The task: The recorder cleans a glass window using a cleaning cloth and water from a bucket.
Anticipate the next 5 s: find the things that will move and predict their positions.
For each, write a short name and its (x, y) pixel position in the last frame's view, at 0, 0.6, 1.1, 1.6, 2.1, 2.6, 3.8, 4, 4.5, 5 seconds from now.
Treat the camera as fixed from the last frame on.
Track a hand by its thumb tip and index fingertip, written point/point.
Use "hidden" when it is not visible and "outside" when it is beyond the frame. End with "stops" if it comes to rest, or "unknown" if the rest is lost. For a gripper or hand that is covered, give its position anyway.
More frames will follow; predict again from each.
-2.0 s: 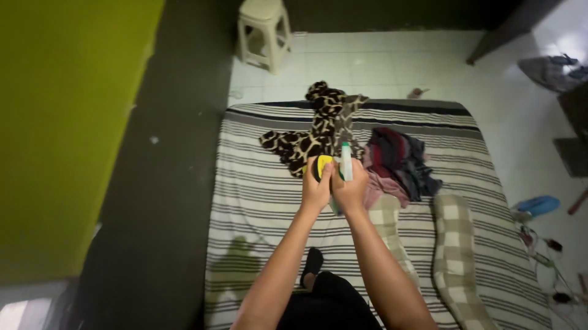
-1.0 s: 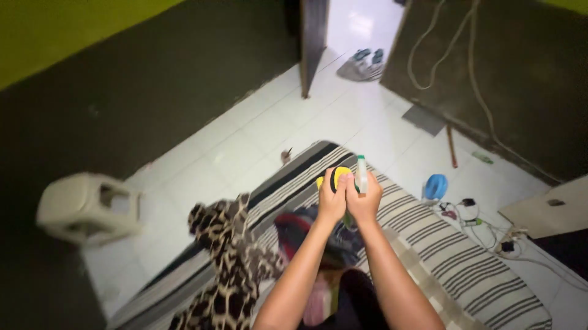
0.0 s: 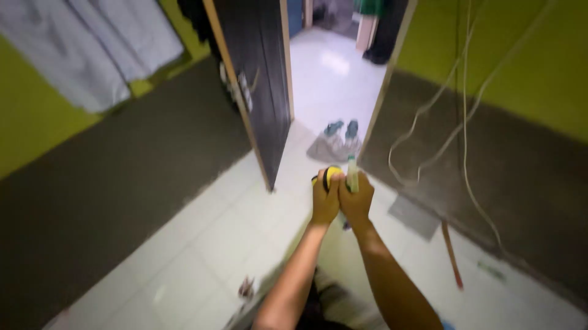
yellow and grey cleaning cloth: (331, 176) (323, 71) (323, 18) outside outside outside outside outside outside outside
clear spray bottle with green nozzle: (353, 182) (339, 94) (334, 49) (338, 23) outside outside outside outside outside outside
left hand: (335, 175)/(337, 173) (327, 69)/(327, 71) (326, 13)/(326, 18) outside outside outside outside outside outside outside
right hand: (342, 173)/(349, 180) (332, 65)/(335, 69) (327, 15)/(332, 20) outside outside outside outside outside outside outside

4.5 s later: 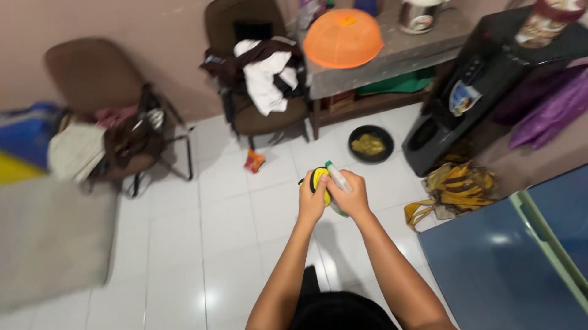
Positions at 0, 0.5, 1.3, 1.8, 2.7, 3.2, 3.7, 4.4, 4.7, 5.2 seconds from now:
yellow and grey cleaning cloth: (319, 181) (382, 99) (385, 35) (392, 26) (390, 7) outside (400, 24) (392, 31) (398, 17) outside
clear spray bottle with green nozzle: (338, 182) (395, 112) (403, 33) (403, 27) (396, 16) (398, 10) stops
left hand: (324, 176)/(325, 175) (388, 92)/(389, 95) (388, 31)/(386, 33) (394, 21)/(390, 23) outside/(390, 3) outside (378, 29)/(376, 35) (388, 19)/(388, 27) outside/(401, 6) outside
right hand: (326, 180)/(331, 181) (390, 105)/(390, 104) (396, 27)/(402, 27) (398, 22)/(404, 18) (400, 11)/(401, 2) (414, 2)/(414, 6) (411, 5)/(415, 6) (408, 23)/(407, 18) (413, 25)/(401, 26) outside

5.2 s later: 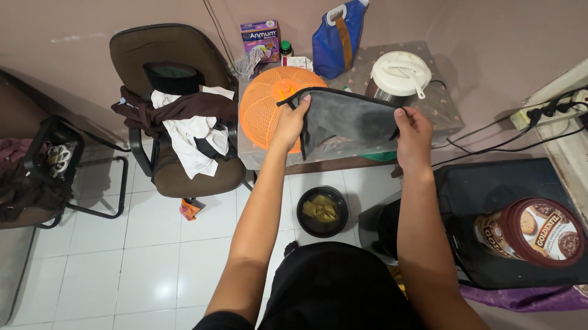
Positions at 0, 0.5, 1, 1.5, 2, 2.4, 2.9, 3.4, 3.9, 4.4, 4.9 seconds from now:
yellow and grey cleaning cloth: (347, 122) (358, 147) (334, 135) (333, 132) (337, 134) (332, 132) (335, 133) (336, 133) (334, 136) (328, 137) (329, 142)
left hand: (309, 97)/(313, 97) (333, 132)/(333, 143) (333, 136)/(337, 125) (333, 136)/(334, 124) (336, 141)/(339, 132) (335, 140)/(337, 127) (337, 143)/(337, 136) (339, 146)/(340, 134) (336, 144)/(334, 129) (333, 146)/(332, 133) (332, 154)/(333, 138)
right hand: (399, 111)/(397, 111) (396, 110)/(394, 108) (340, 144)/(347, 147) (353, 143)/(351, 142) (348, 146)/(346, 146) (343, 146)/(343, 148) (346, 151)/(344, 151) (343, 158)/(346, 157) (349, 161)/(347, 161) (351, 154)/(347, 154) (341, 159)/(349, 146)

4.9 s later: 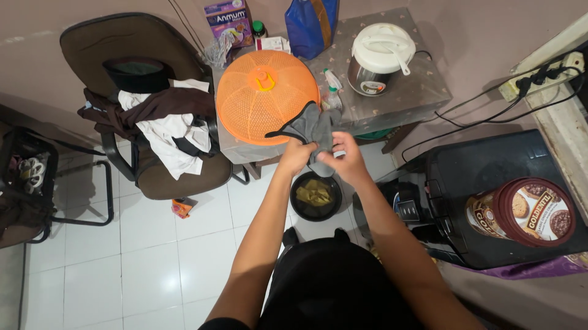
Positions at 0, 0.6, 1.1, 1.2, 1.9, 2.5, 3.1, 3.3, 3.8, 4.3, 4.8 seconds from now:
yellow and grey cleaning cloth: (312, 134) (321, 147) (304, 147) (304, 152) (290, 154) (288, 144) (285, 159) (281, 152) (277, 145) (267, 113) (260, 94)
left hand: (317, 146)/(316, 129) (314, 140)/(312, 134) (295, 150)/(294, 142) (295, 152)/(295, 144) (256, 137)/(258, 138) (285, 144)/(283, 138) (274, 147)/(270, 138) (273, 143)/(272, 140) (263, 137)/(263, 130) (253, 110)/(250, 103) (253, 79)/(247, 82)
right hand: (327, 150)/(333, 136) (342, 157)/(346, 152) (325, 155)/(331, 148) (323, 163)/(324, 145) (315, 144)/(323, 151) (303, 139)/(295, 136) (287, 137)/(293, 138) (287, 140)/(293, 139) (285, 131)/(287, 128) (276, 103)/(279, 97) (271, 71)/(276, 67)

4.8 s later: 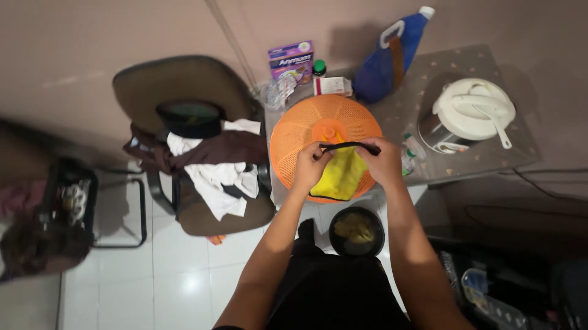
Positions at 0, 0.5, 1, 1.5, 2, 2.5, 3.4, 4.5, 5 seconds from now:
yellow and grey cleaning cloth: (341, 171) (361, 199) (370, 274) (369, 286) (421, 258) (434, 207) (423, 164) (424, 170) (424, 170)
left hand: (333, 152)/(325, 154) (360, 193)/(353, 187) (373, 285)/(372, 274) (364, 300)/(364, 290) (419, 276)/(418, 268) (436, 209)/(432, 205) (439, 191)/(418, 164) outside outside
right hand: (357, 147)/(361, 141) (378, 186)/(383, 184) (386, 267)/(387, 259) (382, 293)/(384, 284) (448, 265)/(454, 255) (465, 201)/(466, 195) (449, 166)/(456, 156) outside outside

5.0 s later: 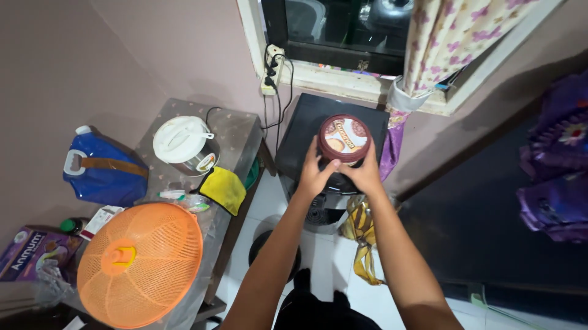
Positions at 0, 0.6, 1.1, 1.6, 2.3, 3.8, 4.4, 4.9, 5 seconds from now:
brown tub with maroon lid: (345, 141) (390, 164) (482, 292) outside outside outside outside stops
left hand: (338, 161)/(316, 135) (387, 192)/(369, 151) outside/(464, 285) outside unknown
right hand: (334, 163)/(362, 130) (376, 187)/(406, 158) (461, 322)/(510, 290) outside unknown

